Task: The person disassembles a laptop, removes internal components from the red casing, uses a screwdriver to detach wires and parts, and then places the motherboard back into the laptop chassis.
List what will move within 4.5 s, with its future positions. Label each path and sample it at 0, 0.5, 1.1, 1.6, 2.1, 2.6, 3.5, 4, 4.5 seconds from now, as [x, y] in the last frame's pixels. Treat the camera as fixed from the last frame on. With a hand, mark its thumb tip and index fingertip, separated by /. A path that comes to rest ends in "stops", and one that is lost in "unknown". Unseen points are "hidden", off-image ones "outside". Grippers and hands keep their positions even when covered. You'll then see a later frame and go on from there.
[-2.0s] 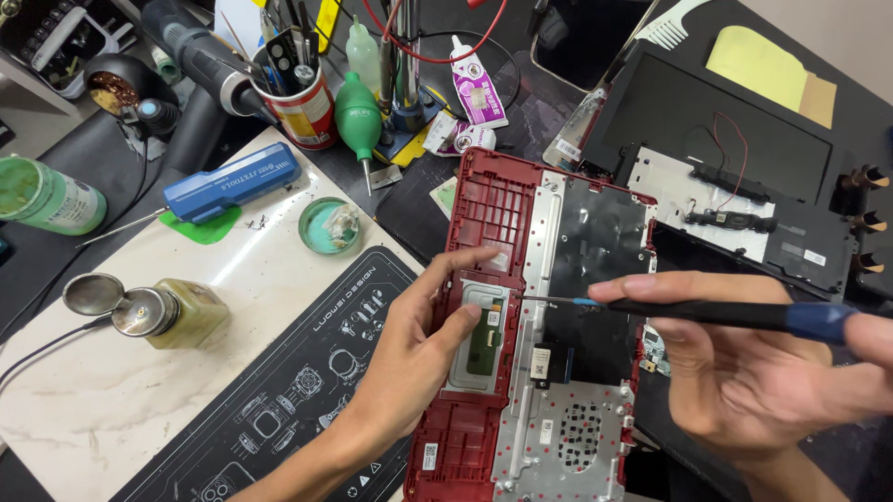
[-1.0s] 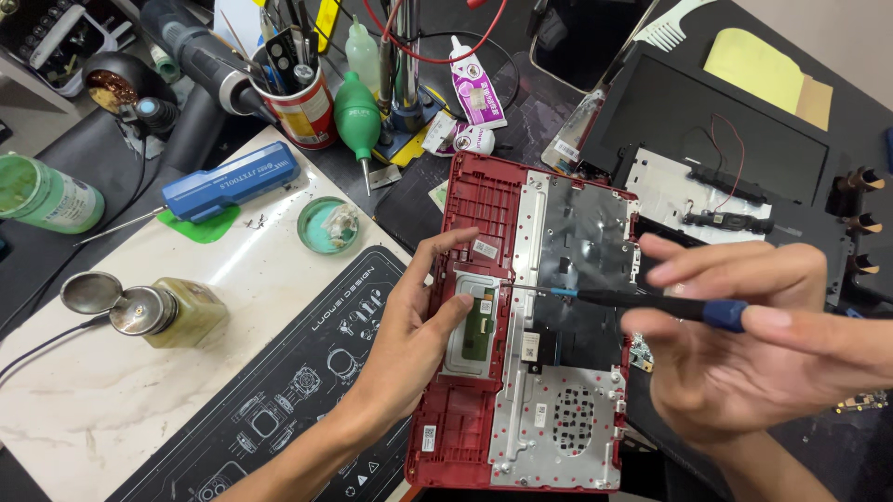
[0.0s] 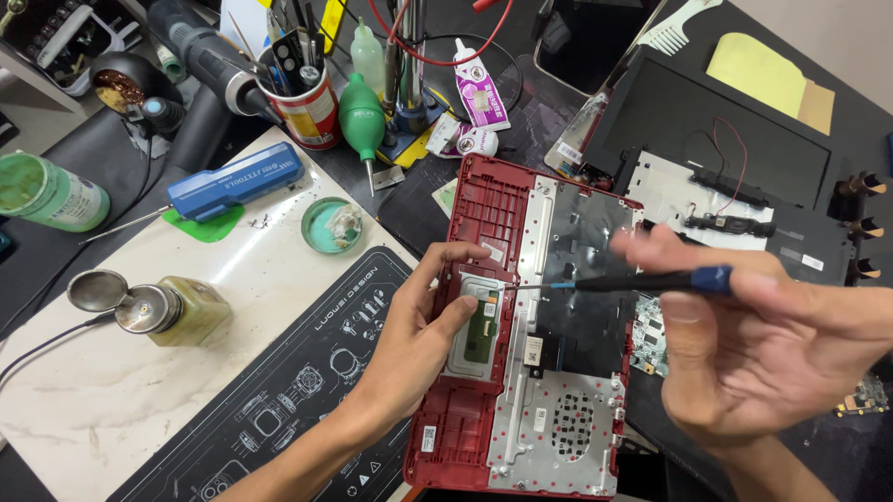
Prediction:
red laptop palmrest casing: [526, 329] [531, 336] [558, 374] [547, 367] [549, 366] [549, 365] [548, 362] stops
black and blue screwdriver: [628, 283] [631, 262] [599, 270] [580, 275] [572, 282] [573, 284] [572, 284] [573, 294] [568, 296]
left hand: [475, 301]/[488, 258] [474, 307]/[499, 300] [497, 345]/[532, 351] [508, 332]/[526, 344] [514, 338]/[528, 346] [518, 342]/[527, 348] [519, 352]/[527, 347] [521, 357]/[520, 349] [516, 348]/[513, 353]
right hand: [655, 292]/[730, 255] [628, 280]/[707, 219] [639, 230]/[664, 149] [614, 236]/[643, 164] [597, 242]/[632, 173] [594, 245]/[644, 176] [596, 247]/[644, 176] [586, 255]/[651, 190] [579, 260]/[649, 196]

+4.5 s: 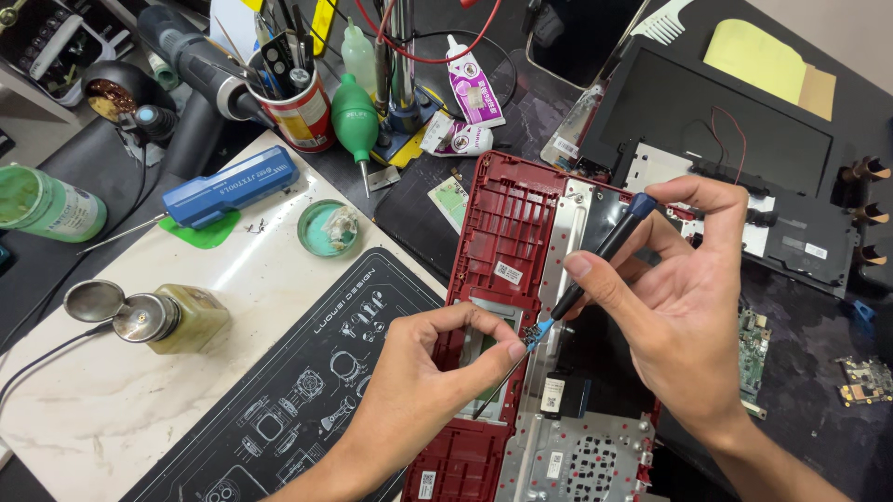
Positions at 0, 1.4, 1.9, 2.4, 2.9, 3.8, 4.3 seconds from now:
red laptop palmrest casing: [544, 360] [551, 342] [551, 342] [529, 326] [521, 314] [519, 304] [504, 293]
black and blue screwdriver: [569, 297] [719, 254] [699, 252] [678, 341] [623, 385] [609, 396] [600, 391]
left hand: [516, 349]/[513, 355] [502, 321]/[503, 328] [504, 322]/[503, 331] [465, 302]/[493, 290] [452, 297]/[484, 279] [449, 295]/[484, 288] [440, 281]/[471, 284]
right hand: [581, 260]/[653, 193] [811, 231]/[790, 219] [764, 212]/[739, 228] [750, 328]/[692, 303] [645, 404]/[611, 368] [627, 397]/[671, 360] [601, 414]/[635, 374]

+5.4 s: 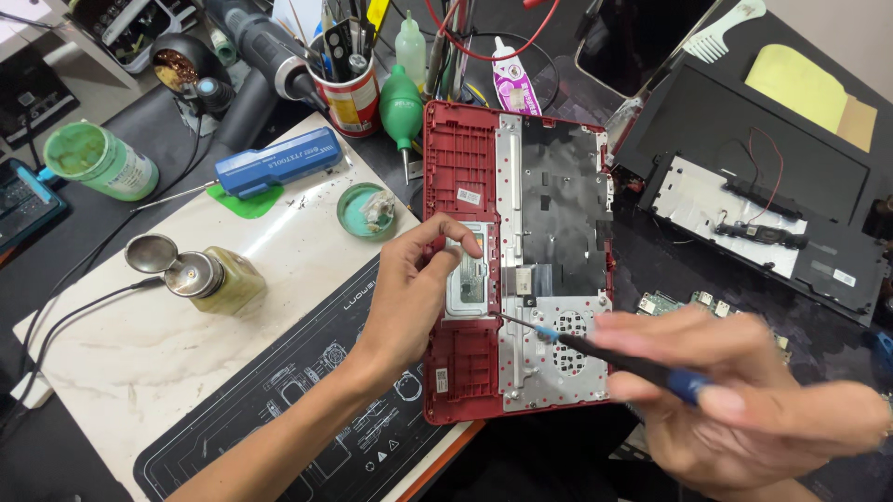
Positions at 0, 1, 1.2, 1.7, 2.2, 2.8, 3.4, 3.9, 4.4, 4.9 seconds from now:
red laptop palmrest casing: [518, 265] [533, 287] [534, 300] [560, 352] [555, 342] [550, 304] [552, 297] [554, 293] [549, 296] [544, 293]
black and blue screwdriver: [600, 353] [610, 272] [596, 275] [586, 291] [572, 289] [734, 239] [710, 247] [733, 249] [722, 288] [677, 307]
left hand: [455, 253]/[473, 256] [468, 271]/[497, 289] [471, 270]/[503, 290] [545, 339]/[542, 347] [540, 332]/[534, 336] [519, 274]/[519, 286] [512, 268]/[518, 280] [515, 277]/[518, 278] [522, 288]/[523, 286] [490, 273]/[526, 268]
right hand: [636, 376]/[646, 342] [651, 241]/[715, 181] [633, 241]/[685, 180] [602, 248]/[640, 185] [580, 253]/[622, 188] [809, 222]/[805, 211] [764, 244]/[887, 211] [780, 240]/[882, 202] [750, 274]/[759, 262] [703, 303]/[700, 279]

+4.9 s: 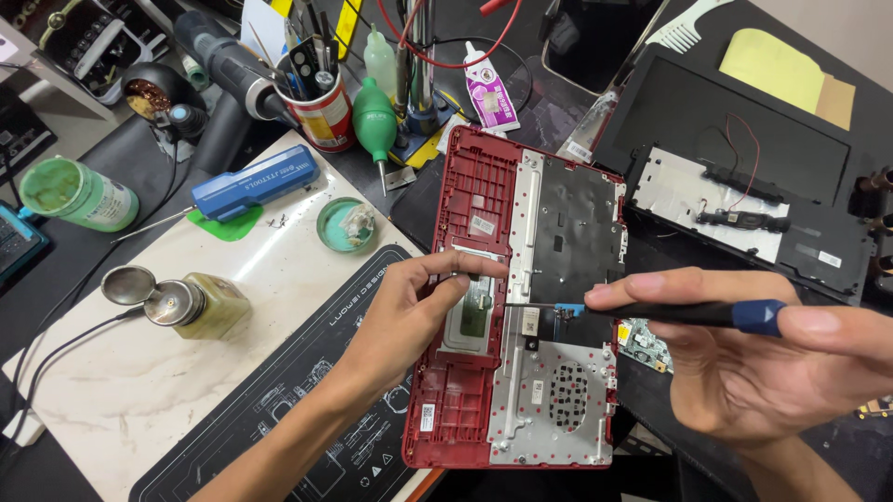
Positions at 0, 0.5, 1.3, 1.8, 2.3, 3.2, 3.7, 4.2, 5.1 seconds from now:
red laptop palmrest casing: [522, 301] [524, 304] [526, 302] [525, 306] [521, 306] [416, 262] [408, 267] [399, 267] [127, 312]
black and blue screwdriver: [649, 311] [622, 331] [607, 349] [600, 351] [586, 372] [569, 305] [565, 291] [451, 314] [451, 314]
left hand: [467, 285]/[502, 278] [467, 288]/[505, 282] [468, 288]/[509, 282] [469, 285]/[508, 279] [470, 287]/[502, 276] [351, 240]/[376, 222] [356, 235]/[381, 224] [354, 239]/[374, 226] outside
right hand: [674, 306]/[670, 282] [644, 329]/[706, 277] [667, 369]/[733, 327] [687, 362]/[751, 323] [684, 360]/[719, 316] [580, 246]/[572, 225] [558, 248]/[558, 226] [552, 250]/[560, 229] [495, 254]/[496, 235]

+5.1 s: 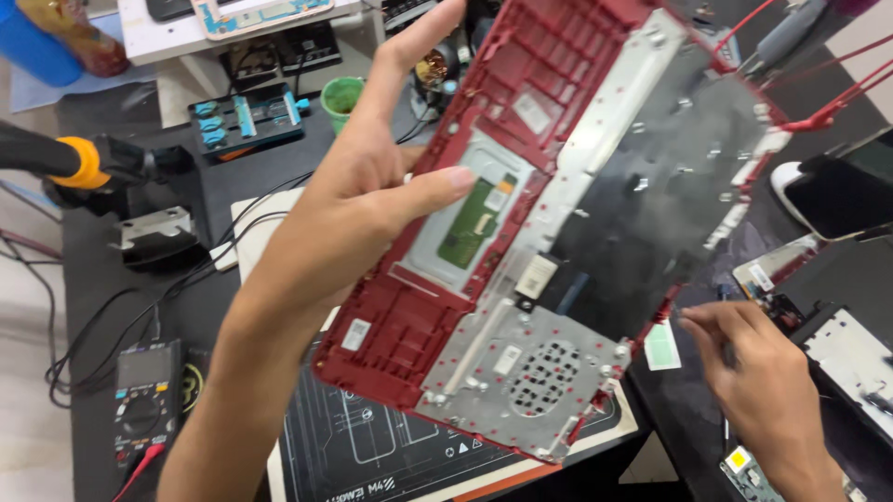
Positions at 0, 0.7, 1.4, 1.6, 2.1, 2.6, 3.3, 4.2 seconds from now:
red laptop palmrest casing: [541, 230] [199, 364] [330, 386] [343, 370] [387, 362] [424, 348] [457, 322] [470, 281]
glass dispenser bottle with metal flip lid: [412, 238] [412, 238] [262, 147] [260, 150] [268, 150] stops
teal jar lid with cotton wad: [536, 236] [536, 236] [536, 236] [536, 236] [536, 236] [536, 236] [548, 209] [551, 185]
left hand: [475, 184]/outside [91, 425]/[90, 348] [267, 442]/[274, 373] [281, 434]/[274, 351] [348, 429]/[349, 370] [407, 417]/[402, 370] [442, 393]/[469, 395] [454, 411]/[482, 421]
right hand: [687, 329]/[694, 314] [408, 277]/[407, 193] [255, 170]/[244, 112] [253, 174]/[239, 120] [312, 183]/[294, 127] [539, 255]/[545, 195] [542, 247]/[558, 185] [517, 494]/[508, 410]

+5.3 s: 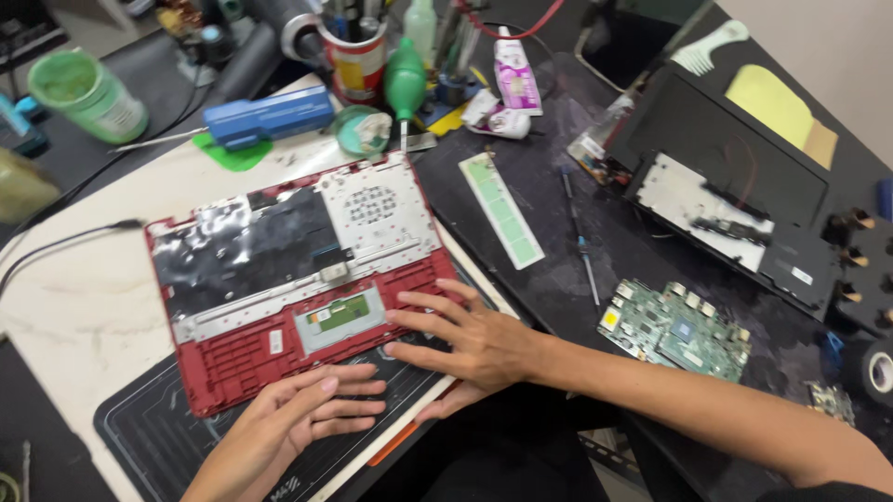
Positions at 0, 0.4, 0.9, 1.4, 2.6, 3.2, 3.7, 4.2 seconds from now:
black and white panel with speakers and wires: [733, 231] [733, 231] [733, 231] [834, 196] outside [727, 179] [640, 194] [648, 205]
black Acer laptop screen: [733, 153] [733, 153] [733, 153] [733, 153] [784, 208] [437, 301] [306, 368] [216, 356]
left hand: [329, 379]/[369, 375] [383, 330]/[411, 328] [668, 237]/[685, 244] [693, 234]/[703, 235] [697, 223]/[671, 241] [322, 313]/[337, 313] [161, 347]/[220, 348] [57, 336]/[125, 340]
right hand: [424, 422]/[392, 349] [562, 321]/[563, 249] [746, 289]/[777, 193] [852, 274]/outside outside [741, 240]/[790, 161] [651, 249]/[688, 180] [646, 234]/[646, 199]

